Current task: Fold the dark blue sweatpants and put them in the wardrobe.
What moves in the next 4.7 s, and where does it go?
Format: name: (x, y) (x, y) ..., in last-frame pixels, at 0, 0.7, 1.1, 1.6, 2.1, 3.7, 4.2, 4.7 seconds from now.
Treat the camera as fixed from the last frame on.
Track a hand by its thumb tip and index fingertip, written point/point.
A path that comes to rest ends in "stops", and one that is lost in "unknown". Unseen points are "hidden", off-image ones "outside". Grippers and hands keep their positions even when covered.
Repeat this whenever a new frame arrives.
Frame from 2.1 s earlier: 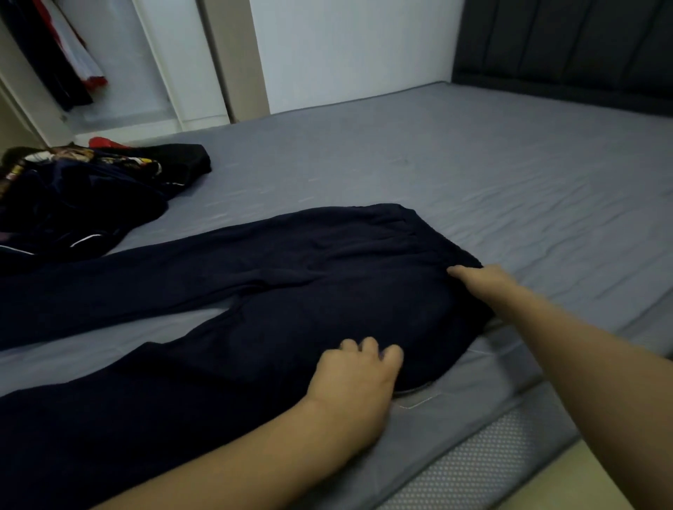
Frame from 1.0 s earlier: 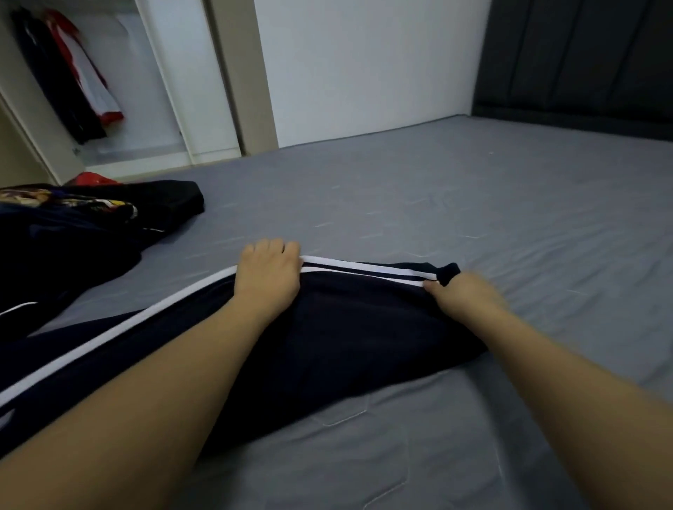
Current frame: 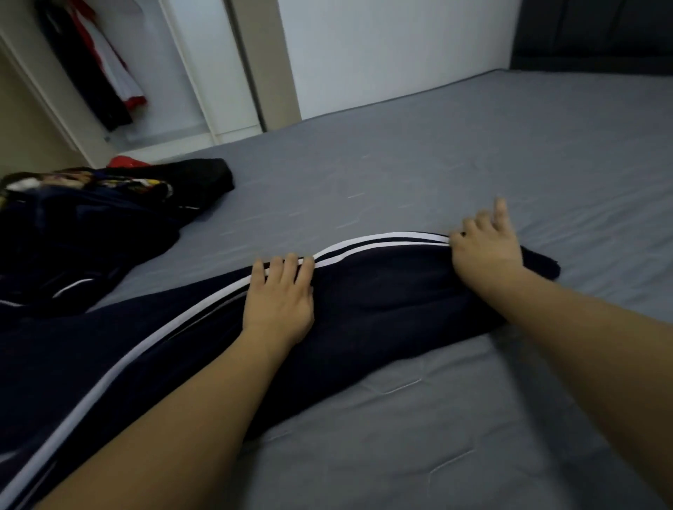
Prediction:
dark blue sweatpants with white stripes: (216, 342) (139, 384) (118, 391) (167, 366) (172, 360) (233, 345) (259, 352) (253, 351)
left hand: (309, 285)/(304, 256) outside outside outside outside (285, 362)/(301, 407) (351, 378)/(368, 405) (309, 403)/(316, 389)
right hand: (462, 245)/(463, 234) (48, 412)/(50, 408) (126, 314)/(140, 308) (159, 283)/(188, 285) (168, 283)/(191, 274) unknown

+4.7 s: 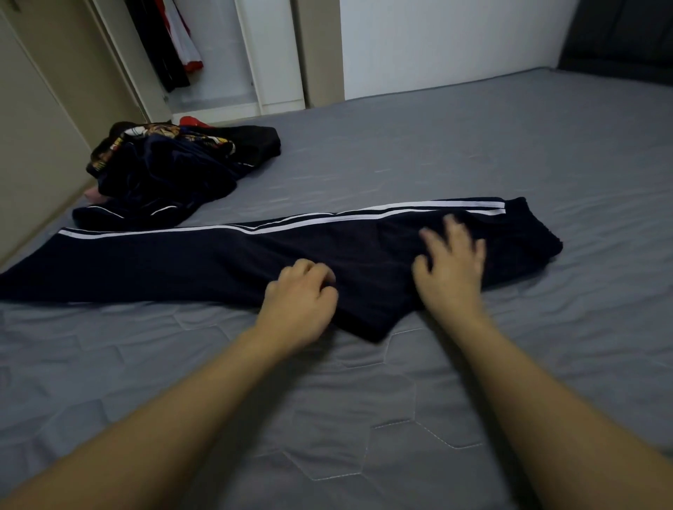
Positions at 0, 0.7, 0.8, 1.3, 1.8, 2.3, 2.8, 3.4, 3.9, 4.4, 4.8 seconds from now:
dark blue sweatpants with white stripes: (294, 250) (341, 271) (342, 272) (380, 272) (328, 249) (293, 261) (289, 250) (271, 244) (281, 248) (288, 258) (283, 252)
left hand: (326, 279)/(330, 278) (363, 207)/(357, 215) (361, 209)/(356, 215) (426, 195)/(420, 204) (385, 287)/(391, 262) (339, 323)/(343, 305) (334, 277)/(308, 281) (287, 265)/(270, 280) (276, 256)/(260, 270) (351, 244)/(335, 258) (251, 254)/(240, 259)
right hand: (422, 259)/(433, 224) (366, 286)/(383, 255) (366, 286)/(382, 257) (456, 248)/(473, 227) (458, 250)/(471, 230) (403, 329)/(385, 297) (386, 263)/(411, 283) (390, 241)/(420, 260) (433, 246)/(449, 260) (418, 221)/(435, 225) (378, 250)/(386, 230)

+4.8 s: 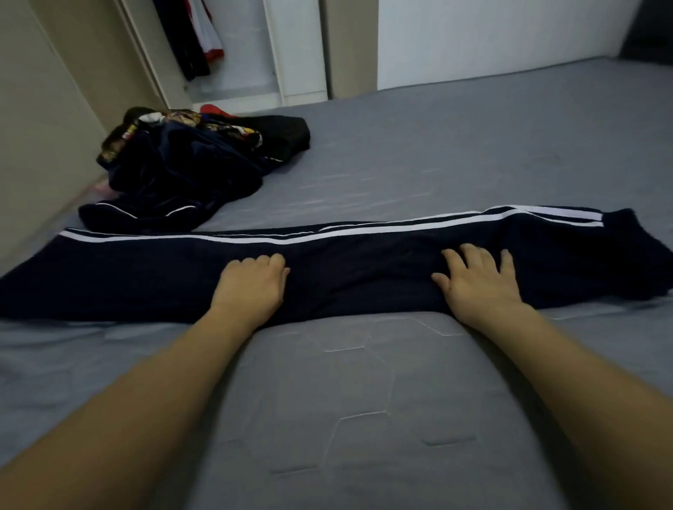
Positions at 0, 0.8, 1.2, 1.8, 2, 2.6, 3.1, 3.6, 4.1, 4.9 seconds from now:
dark blue sweatpants with white stripes: (321, 268) (256, 281) (283, 279) (435, 256) (485, 285) (472, 275) (455, 252) (452, 265) (460, 265) (563, 265)
left hand: (283, 268)/(269, 273) outside (19, 213)/(26, 213) (473, 142)/(469, 138) (568, 208)/(571, 229) (489, 216)/(481, 218) (539, 234)/(514, 208) (323, 252)/(305, 248) (328, 239)/(331, 244) (611, 189)/(616, 200)
right hand: (439, 270)/(448, 245) (51, 337)/(82, 300) (109, 282)/(115, 258) (592, 236)/(533, 252) (670, 233)/(574, 262) (580, 266)/(578, 276) (641, 264)/(643, 223) (496, 285)/(496, 252) (357, 313)/(371, 275) (659, 263)/(664, 274)

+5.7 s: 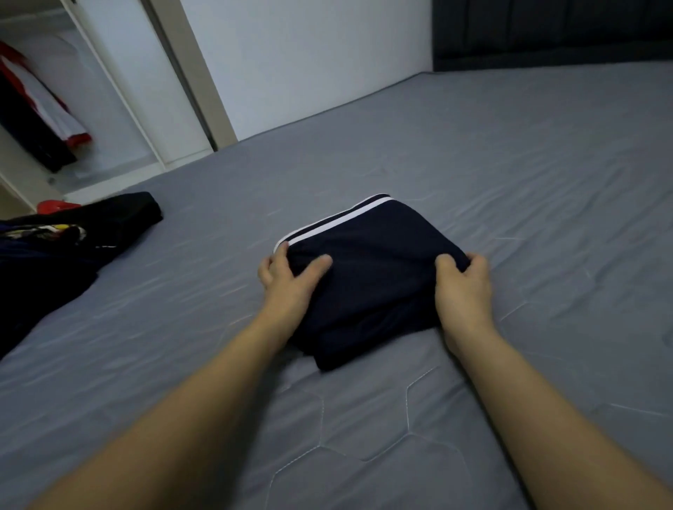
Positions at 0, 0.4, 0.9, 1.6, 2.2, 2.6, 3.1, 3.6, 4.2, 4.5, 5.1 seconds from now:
dark blue sweatpants with white stripes: (368, 273) (363, 273) (350, 269) (355, 268) (349, 265) (342, 267) (332, 284) outside hidden hidden hidden
left hand: (329, 255)/(290, 239) (324, 311)/(297, 267) (297, 311)/(293, 304) (344, 299)/(331, 294) (338, 315)/(323, 304) (322, 338)/(330, 334) (280, 299)/(282, 287) outside unknown
right hand: (440, 256)/(445, 253) (428, 245)/(434, 244) (400, 298)/(385, 266) (397, 279)/(414, 275) (375, 277)/(382, 270) (385, 313)/(370, 277) (374, 261)/(375, 284) outside unknown

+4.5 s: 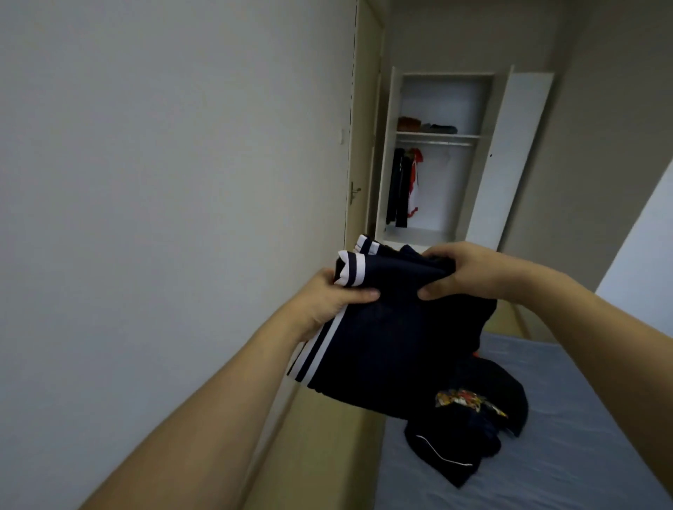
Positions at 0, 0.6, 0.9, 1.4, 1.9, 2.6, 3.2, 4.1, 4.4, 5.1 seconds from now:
dark blue sweatpants with white stripes: (391, 328) (336, 219) (345, 183) (375, 154) (411, 145) (433, 131) (441, 121) (446, 111) (443, 121) (446, 123)
left hand: (376, 296)/(377, 281) (331, 199)/(331, 199) (340, 169)/(337, 168) (372, 151)/(373, 149) (408, 142)/(408, 140) (431, 128)/(430, 129) (436, 113)/(431, 115) (439, 111)/(440, 111) (438, 124)/(436, 126) (442, 125)/(440, 125)
right hand: (417, 293)/(411, 267) (366, 201)/(371, 202) (366, 168)/(373, 168) (394, 149)/(398, 149) (427, 142)/(431, 143) (445, 127)/(445, 128) (447, 112)/(447, 115) (448, 104)/(449, 102) (445, 126)/(448, 124) (448, 127)/(450, 127)

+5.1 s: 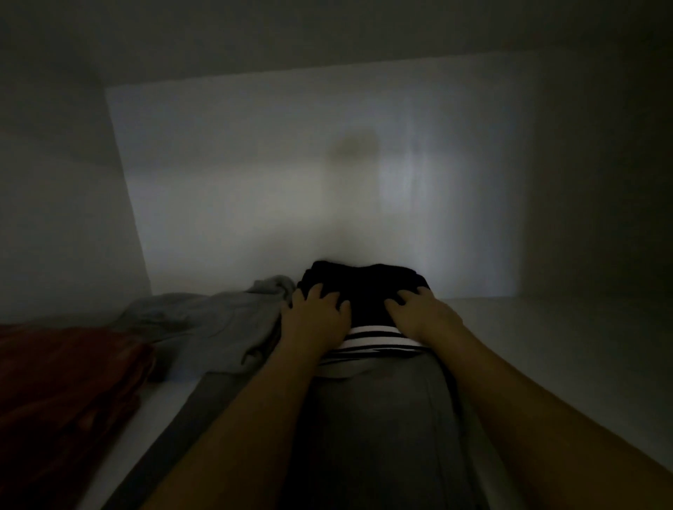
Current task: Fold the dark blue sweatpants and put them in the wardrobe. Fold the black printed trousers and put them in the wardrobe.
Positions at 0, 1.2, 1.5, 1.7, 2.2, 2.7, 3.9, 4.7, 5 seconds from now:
dark blue sweatpants with white stripes: (366, 303) (265, 360) (265, 360) hidden hidden hidden hidden hidden hidden

